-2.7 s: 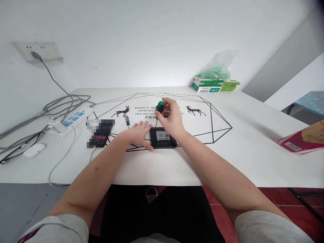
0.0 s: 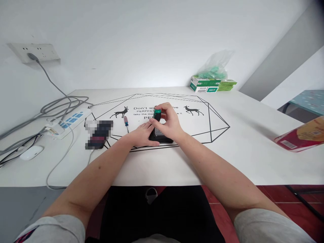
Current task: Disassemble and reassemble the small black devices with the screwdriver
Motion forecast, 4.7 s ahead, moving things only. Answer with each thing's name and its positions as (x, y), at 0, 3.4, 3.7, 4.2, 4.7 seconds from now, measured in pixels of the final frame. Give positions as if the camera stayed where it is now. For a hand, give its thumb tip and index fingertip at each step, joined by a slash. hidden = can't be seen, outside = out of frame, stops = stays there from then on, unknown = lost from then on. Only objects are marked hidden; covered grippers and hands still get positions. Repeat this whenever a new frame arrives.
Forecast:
green and black screwdriver: (157, 117) (157, 117) (156, 118) (157, 115) (161, 111)
left hand: (160, 144)/(160, 122) (158, 144)/(155, 122) (158, 144)/(155, 123) (158, 143)/(155, 122) (158, 137)/(155, 125)
right hand: (150, 119)/(155, 110) (157, 115)/(152, 106) (162, 111)/(152, 107) (155, 114)/(156, 104) (159, 110)/(163, 100)

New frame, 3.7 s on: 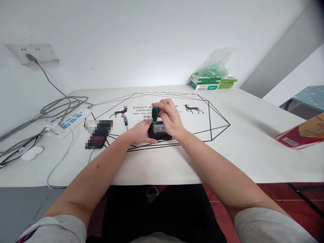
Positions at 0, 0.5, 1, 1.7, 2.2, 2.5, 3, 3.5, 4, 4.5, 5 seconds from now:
green and black screwdriver: (155, 117) (156, 114) (160, 110) (166, 107) (170, 106) (170, 105) (169, 106) stops
left hand: (158, 143)/(154, 122) (158, 142)/(155, 121) (157, 136)/(154, 124) (139, 120)/(141, 121) (161, 142)/(159, 123) stops
right hand: (161, 110)/(151, 107) (154, 113)/(155, 103) (158, 109)/(162, 99) (165, 104)/(169, 96) (169, 104)/(171, 96) (169, 104)/(171, 96) (165, 105)/(170, 99) (166, 103)/(166, 98) (174, 100)/(166, 102) (164, 103)/(170, 99) (175, 101)/(167, 98)

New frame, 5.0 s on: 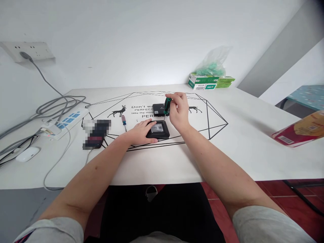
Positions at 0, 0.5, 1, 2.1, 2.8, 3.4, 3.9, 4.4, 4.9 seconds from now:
green and black screwdriver: (167, 107) (167, 105) (166, 107) (166, 107) (168, 104) (165, 105) (169, 104) (180, 116) (180, 117)
small red and blue screwdriver: (124, 122) (124, 122) (124, 122) (124, 122) (124, 122) (124, 122) (126, 117) (129, 113) (131, 109)
left hand: (158, 141)/(155, 122) (158, 141)/(156, 122) (158, 141)/(156, 122) (158, 141)/(156, 123) (159, 143)/(156, 122) (148, 122)/(149, 124) (132, 117)/(132, 115) (128, 118)/(126, 117) (131, 103)/(127, 106)
right hand: (173, 100)/(165, 97) (163, 105)/(168, 97) (172, 102)/(165, 97) (171, 102)/(165, 96) (167, 103)/(170, 93) (166, 101)/(171, 92) (169, 101)/(172, 91) (176, 113)/(176, 110) (159, 119)/(159, 114)

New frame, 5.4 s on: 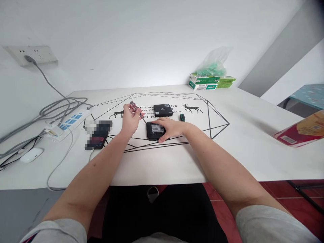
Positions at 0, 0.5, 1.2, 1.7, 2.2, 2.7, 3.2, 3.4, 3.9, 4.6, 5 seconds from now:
small red and blue screwdriver: (137, 111) (141, 111) (139, 110) (132, 114) (136, 111) (135, 112) (132, 115) (132, 116) (134, 119) stops
left hand: (141, 107)/(134, 108) (143, 111)/(137, 100) (144, 114)/(136, 98) (139, 115)/(126, 105) (142, 113)/(133, 99) (141, 114)/(131, 101) (140, 115)/(126, 105) (139, 117)/(126, 108) (141, 121)/(131, 111) (144, 121)/(134, 111) (144, 121)/(135, 112)
right hand: (158, 145)/(151, 122) (158, 144)/(150, 123) (158, 143)/(150, 123) (159, 143)/(150, 123) (159, 144)/(150, 123) (158, 144)/(150, 123) (159, 144)/(150, 122) (161, 143)/(150, 122) (166, 143)/(150, 124) (163, 147)/(150, 125) (162, 146)/(149, 125)

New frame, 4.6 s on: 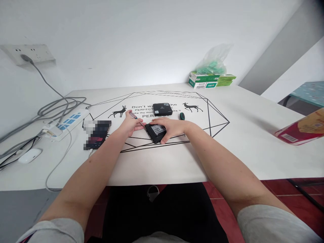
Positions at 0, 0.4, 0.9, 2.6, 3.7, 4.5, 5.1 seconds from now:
small red and blue screwdriver: (135, 118) (136, 118) (136, 118) (128, 119) (124, 120) stops
black device cover with label: (157, 130) (157, 130) (157, 130) (156, 129) (156, 127) (157, 125) (162, 122)
left hand: (143, 120)/(133, 111) (143, 120)/(134, 111) (143, 121)/(135, 112) (132, 121)/(125, 107) (153, 142)/(155, 123) (155, 143)/(149, 113) (151, 137)/(151, 123)
right hand: (162, 146)/(149, 124) (161, 146)/(148, 124) (161, 146)/(148, 124) (157, 145)/(147, 123) (152, 141)/(150, 124) (153, 135)/(152, 121) (164, 110)/(154, 110)

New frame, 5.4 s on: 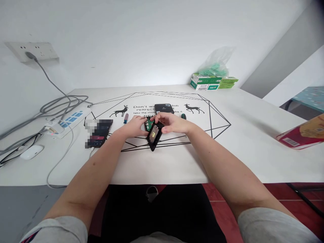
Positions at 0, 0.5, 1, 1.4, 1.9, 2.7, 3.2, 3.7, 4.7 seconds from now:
black device cover with label: (154, 136) (158, 142) (156, 143) stops
green circuit board: (150, 124) (150, 124) (150, 124) (150, 124) (153, 124) (152, 128) (149, 125) (158, 120) (173, 123)
left hand: (150, 135)/(149, 123) (151, 132)/(149, 120) (150, 130)/(148, 120) (149, 131)/(148, 120) (147, 130)/(146, 124) (149, 131)/(148, 120) (149, 129)/(149, 121) (148, 120)/(153, 118) (151, 130)/(148, 115)
right hand: (161, 132)/(157, 124) (171, 153)/(155, 135) (166, 156)/(160, 139) (166, 154)/(161, 139) (164, 154)/(159, 139) (149, 126)/(147, 126) (148, 124)/(149, 123) (162, 112)/(164, 116) (176, 115)/(178, 111)

